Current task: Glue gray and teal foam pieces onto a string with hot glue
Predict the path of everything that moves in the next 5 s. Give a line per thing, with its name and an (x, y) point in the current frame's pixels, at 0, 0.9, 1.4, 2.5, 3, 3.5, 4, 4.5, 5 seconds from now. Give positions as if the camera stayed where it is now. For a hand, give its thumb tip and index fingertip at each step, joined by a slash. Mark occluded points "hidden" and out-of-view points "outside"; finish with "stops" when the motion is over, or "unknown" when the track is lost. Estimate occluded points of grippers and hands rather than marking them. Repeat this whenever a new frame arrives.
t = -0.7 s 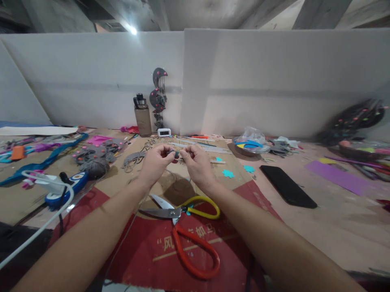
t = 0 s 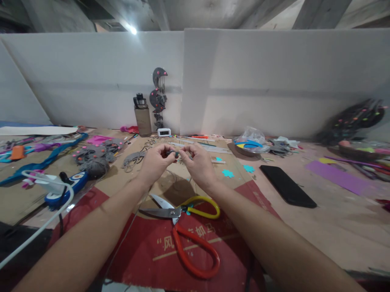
teal and gray foam flower on gray string: (177, 155) (176, 157) (177, 159) (176, 161) (177, 159) (174, 156) (164, 144) (159, 141) (168, 151)
blue hot glue gun: hidden (189, 159) (189, 159) (189, 159) (189, 159) (189, 159) (189, 159) (197, 160) (198, 149)
left hand: (176, 154)/(176, 153) (174, 158)/(178, 157) (177, 157)/(178, 158) (176, 162)/(177, 163) (176, 159)/(175, 160) (176, 153)/(174, 155) (163, 141)/(160, 141) (158, 138)/(154, 139) (168, 146)/(165, 148)
right hand: (181, 150)/(180, 153) (179, 155)/(179, 156) (179, 156)/(180, 157) (181, 159)/(180, 158) (179, 154)/(178, 158) (179, 154)/(180, 157) (163, 174)/(163, 174) (197, 162)/(203, 163) (201, 162)/(200, 159)

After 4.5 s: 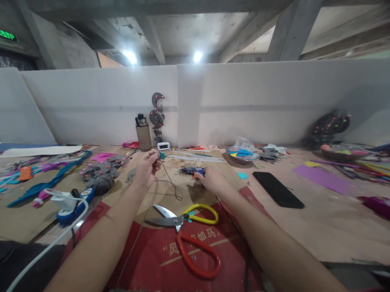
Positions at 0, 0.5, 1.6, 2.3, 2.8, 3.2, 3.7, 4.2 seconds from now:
teal and gray foam flower on gray string: (162, 156) (169, 164) (165, 162) (165, 163) (166, 164) stops
blue hot glue gun: (196, 171) (196, 161) (187, 161) (187, 162) (185, 165) stops
left hand: (161, 154)/(158, 154) (169, 160)/(167, 162) (164, 159)/(162, 161) (164, 159)/(161, 161) (166, 160)/(164, 162) stops
right hand: (196, 173)/(202, 173) (200, 172)/(198, 170) (186, 173)/(185, 166) (187, 174)/(185, 168) (185, 176)/(183, 169) stops

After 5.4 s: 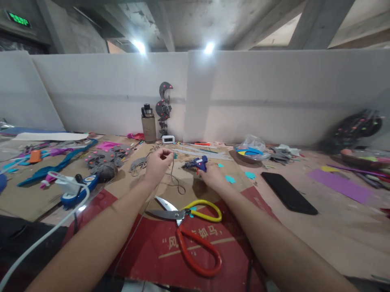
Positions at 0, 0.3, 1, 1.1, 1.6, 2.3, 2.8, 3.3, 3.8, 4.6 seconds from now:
teal and gray foam flower on gray string: (174, 155) (175, 157) (183, 160) (184, 159) (184, 161) stops
blue hot glue gun: (197, 164) (207, 167) stops
left hand: (174, 153)/(173, 154) (176, 157)/(177, 157) (181, 158)/(181, 158) (181, 158)/(181, 153) (182, 159)/(182, 160) (185, 161)/(184, 160) (187, 160)/(185, 162) (184, 158)/(182, 160) (187, 158)/(182, 159) (188, 158)/(184, 161)
right hand: (200, 169)/(202, 170) (196, 159)/(199, 162) (187, 158)/(186, 162) (188, 157)/(187, 163) (188, 157)/(187, 162) (189, 158)/(189, 162) (188, 158)/(190, 163) (188, 161)/(188, 164) (188, 160)/(188, 164) (188, 159)/(188, 160)

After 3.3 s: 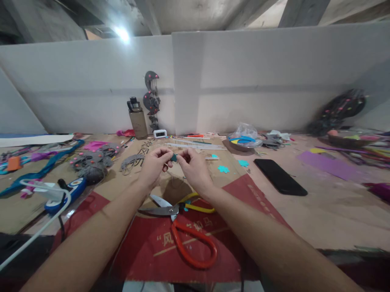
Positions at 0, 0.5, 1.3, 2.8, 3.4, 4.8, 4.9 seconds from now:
right hand: (178, 155)/(179, 158) (178, 155)/(179, 158) (178, 154)/(179, 155) (181, 155)/(181, 159) (181, 157)/(180, 159) (178, 163)/(173, 165) (177, 168)/(172, 170)

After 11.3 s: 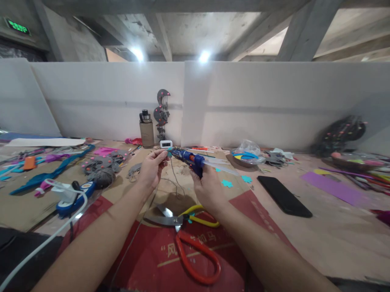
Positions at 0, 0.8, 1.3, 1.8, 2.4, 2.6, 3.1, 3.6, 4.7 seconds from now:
teal and gray foam flower on gray string: (170, 153) (171, 153) (170, 153) (170, 154) (170, 154) (170, 154) (170, 152) (177, 157) (179, 158)
blue hot glue gun: (191, 159) (193, 158) (193, 158) (191, 158) (190, 159) (191, 159) (201, 158) (193, 172) hidden
left hand: (167, 152)/(167, 151) (168, 152)/(167, 151) (168, 152)/(167, 151) (168, 152)/(167, 151) (168, 152)/(167, 151) (168, 152)/(167, 151) (167, 151)/(165, 150) (176, 158)/(174, 156) (178, 158)/(176, 158)
right hand: (193, 171)/(192, 161) (194, 170)/(195, 158) (194, 170)/(193, 159) (193, 170)/(192, 161) (193, 171)/(192, 161) (193, 170)/(192, 160) (195, 169)/(197, 166) (197, 165)/(199, 166) (182, 161)/(180, 164)

